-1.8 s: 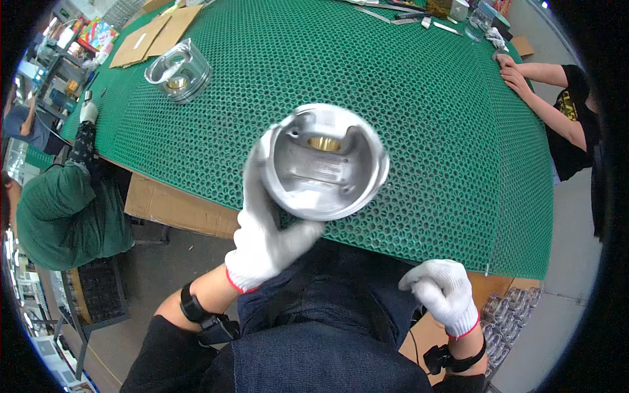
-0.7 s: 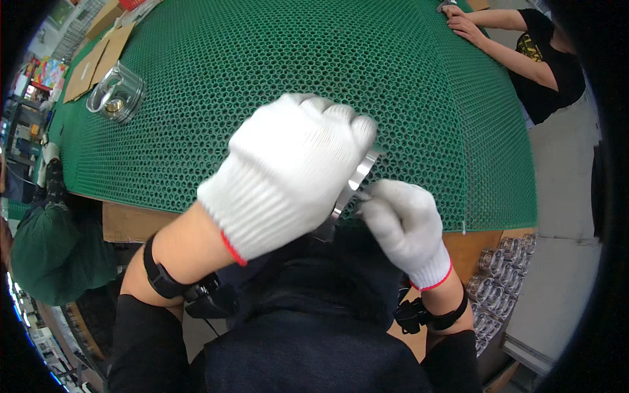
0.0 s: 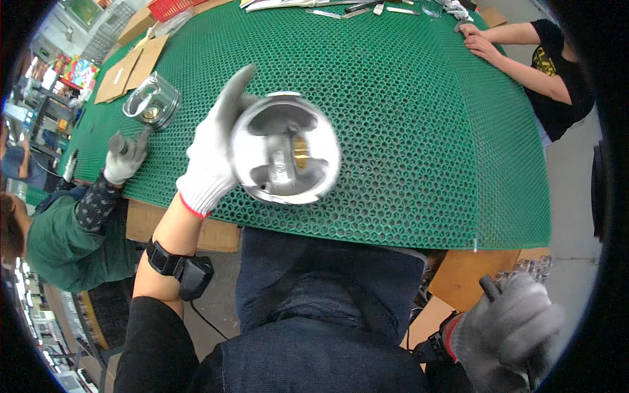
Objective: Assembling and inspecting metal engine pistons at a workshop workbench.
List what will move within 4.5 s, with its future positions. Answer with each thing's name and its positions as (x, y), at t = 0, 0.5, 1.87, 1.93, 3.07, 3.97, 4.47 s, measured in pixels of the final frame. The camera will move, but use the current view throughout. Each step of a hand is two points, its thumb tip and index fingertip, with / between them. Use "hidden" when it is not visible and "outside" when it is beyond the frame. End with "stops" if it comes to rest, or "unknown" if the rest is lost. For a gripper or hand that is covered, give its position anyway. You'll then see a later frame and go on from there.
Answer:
silver metal piston: (286, 149) (117, 127) stops
silver metal piston: hidden hidden hidden hidden hidden (378, 184) (326, 131)
silver metal piston: hidden hidden hidden hidden hidden (379, 83) (331, 72)
thin metal deburring tool: (494, 295) (413, 122) (411, 132) stops
left hand: (277, 134)/(252, 70) (265, 286)/(244, 196) (339, 274)/(387, 255) (370, 294)/(423, 279) (467, 243)/(485, 226) (239, 264)/(247, 231) (280, 170)/(308, 151)
right hand: (505, 391)/(513, 363) (402, 144)/(411, 92) (456, 283)/(475, 269) (456, 309)/(472, 300) (454, 322)/(461, 315) (402, 144)/(385, 117) (405, 113)/(413, 88)

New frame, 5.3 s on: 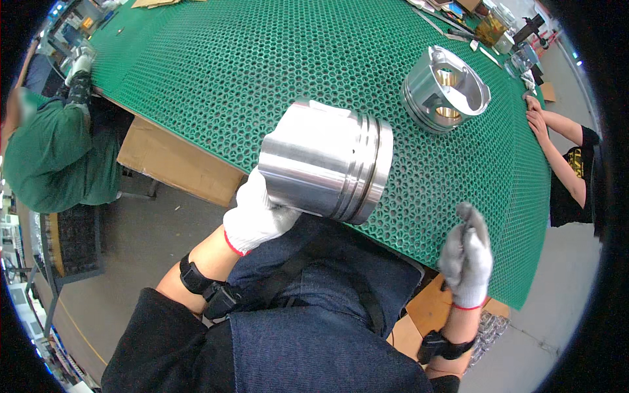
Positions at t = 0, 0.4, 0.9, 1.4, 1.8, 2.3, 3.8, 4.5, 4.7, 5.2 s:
silver metal piston: (326, 162) (385, 187) (445, 246) (441, 226) (436, 222) (383, 154) (300, 53) (220, 16) stops
silver metal piston: (444, 90) (444, 90) (444, 90) (444, 90) (444, 90) (444, 90) (444, 90) (434, 89) (390, 109) (336, 173)
thin metal deburring tool: (460, 245) (446, 278) (443, 254) (420, 265) (404, 272) hidden (467, 238) (464, 232) hidden hidden
left hand: (300, 194)/(295, 169) (344, 188)/(376, 151) (407, 238)/(442, 210) (440, 185)/(448, 172) (445, 177)/(453, 166) (351, 217)/(312, 92) (280, 38)/(280, 12) (420, 106)/(430, 91) (361, 137)/(371, 111) (309, 200)/(314, 179)
right hand: (471, 227)/(459, 202) (488, 235)/(479, 205) (438, 267)/(442, 245) (433, 262)/(439, 248) (414, 280)/(413, 271) (413, 289)/(394, 285) (464, 243)/(465, 242) (462, 235)/(466, 233) (464, 235)/(468, 233) (473, 231)/(473, 228)

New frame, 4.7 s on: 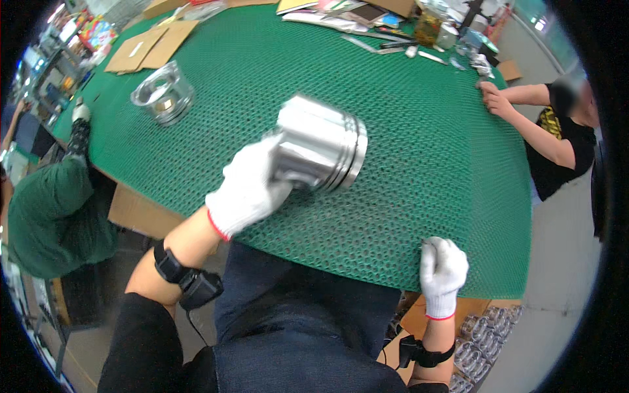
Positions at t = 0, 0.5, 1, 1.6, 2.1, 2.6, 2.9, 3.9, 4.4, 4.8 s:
silver metal piston: (318, 144) (272, 212) (276, 153) (351, 252) (381, 281) (371, 246) (315, 207) (389, 255) (306, 193) (291, 187)
thin metal deburring tool: hidden hidden hidden hidden (384, 297) (369, 306) (373, 301) (392, 275) (435, 181) (490, 185)
left hand: (294, 176)/(300, 151) (256, 238)/(256, 220) (269, 149)/(274, 135) (339, 228)/(360, 192) (389, 252)/(404, 233) (373, 210)/(409, 181) (295, 240)/(256, 156) (382, 227)/(399, 203) (286, 180)/(294, 126) (270, 262)/(293, 231)
right hand: (427, 245)/(430, 243) (437, 240)/(436, 236) (435, 245)/(434, 242) (410, 275)/(408, 273) (376, 292)/(382, 293) (378, 309)/(390, 308) (380, 311)/(375, 307) (386, 276)/(387, 271) (437, 191)/(446, 161) outside/(477, 379)

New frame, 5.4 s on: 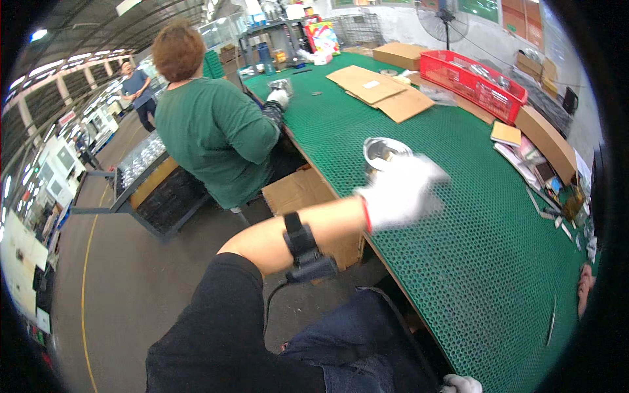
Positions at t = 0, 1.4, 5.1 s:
left hand: (435, 214)/(446, 191) outside (433, 307)/(442, 296)
right hand: (447, 385)/(449, 377) outside/(422, 389) (554, 334)/(554, 328)

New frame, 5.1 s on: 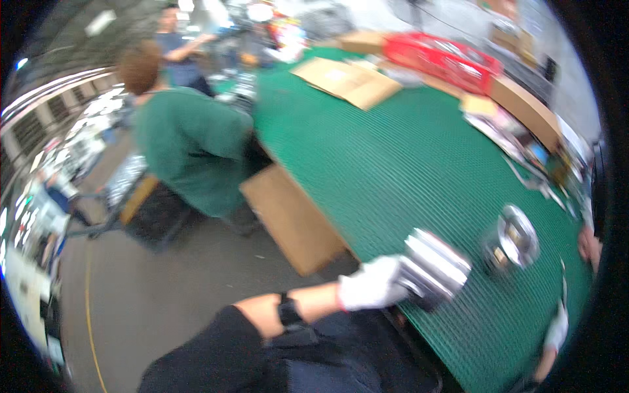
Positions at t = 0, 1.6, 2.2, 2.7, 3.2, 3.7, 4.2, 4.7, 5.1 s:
silver metal piston: (432, 269) (446, 268) (433, 262) (438, 261) (429, 260) (433, 267) (442, 337) (450, 327) (449, 325)
thin metal deburring tool: (564, 285) (482, 342) (486, 335) hidden hidden hidden (450, 360) (458, 336) (431, 355)
left hand: (407, 292)/(416, 279) (436, 284)/(444, 275) (422, 256)/(427, 222) (423, 262)/(432, 230) (412, 260)/(421, 225) (413, 267)/(420, 229) (438, 324)/(470, 312) (466, 306)/(487, 296) (469, 293)/(488, 286)
right hand: (558, 306)/(557, 300) (483, 340)/(483, 325) (497, 322)/(497, 304) (509, 326)/(508, 310) (497, 340)/(500, 320) (496, 349)/(498, 332) (440, 369)/(447, 356) (452, 347)/(458, 335) (434, 374)/(439, 356)

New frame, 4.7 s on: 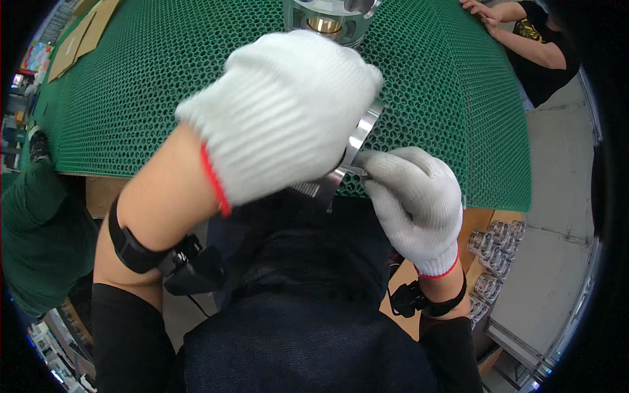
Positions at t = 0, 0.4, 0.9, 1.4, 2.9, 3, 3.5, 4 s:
silver metal piston: (339, 157) (338, 155) (249, 87) (340, 169) (106, 48) stops
silver metal piston: (329, 18) (329, 18) (329, 18) (329, 18) (324, 2) (313, 33) (284, 168) (276, 123)
thin metal deburring tool: (356, 171) (351, 209) hidden hidden (410, 153) (412, 153) hidden hidden
left hand: (336, 116)/(359, 83) (327, 97)/(351, 72) (241, 158)/(179, 76) (334, 156)/(368, 102) (330, 64)/outside (286, 53)/(274, 12) (264, 203)/(267, 173) (244, 133)/(249, 91)
right hand: (368, 184)/(359, 164) (380, 221)/(364, 198) (392, 205)/(367, 191) (405, 200)/(389, 205) (409, 156)/(415, 152) (414, 159)/(418, 156) (422, 146)/(422, 142) (427, 153)/(428, 147)

